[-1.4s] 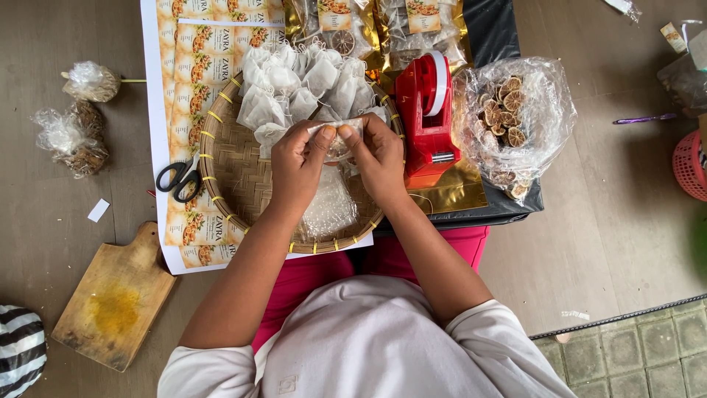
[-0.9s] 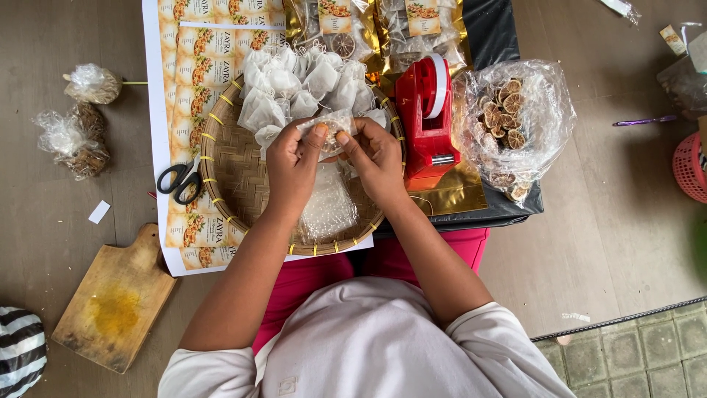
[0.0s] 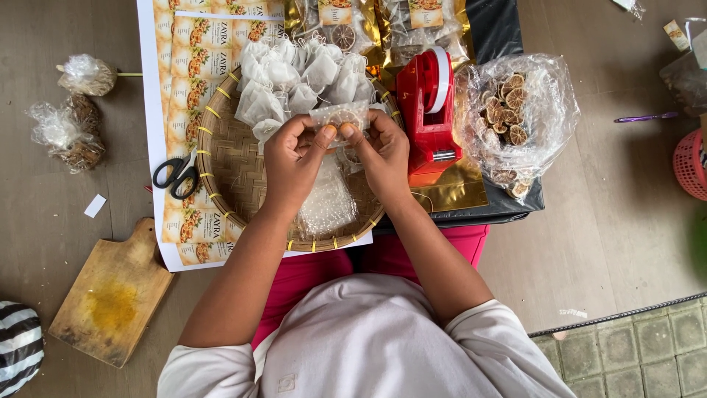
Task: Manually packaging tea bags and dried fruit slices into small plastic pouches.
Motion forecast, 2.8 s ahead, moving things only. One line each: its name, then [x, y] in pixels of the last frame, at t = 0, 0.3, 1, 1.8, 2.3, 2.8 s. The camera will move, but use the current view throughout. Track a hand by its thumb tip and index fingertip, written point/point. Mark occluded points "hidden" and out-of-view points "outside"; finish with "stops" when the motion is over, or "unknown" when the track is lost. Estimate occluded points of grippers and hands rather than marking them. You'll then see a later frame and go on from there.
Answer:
small clear plastic pouch with dried fruit slice: [339, 122] [326, 130] [327, 131] [330, 125] [336, 127] [336, 127]
right hand: [346, 127]/[349, 122] [330, 141]/[339, 133] [328, 148]/[335, 136] [344, 136]/[343, 127] [341, 136]/[341, 133] [345, 137]/[344, 137]

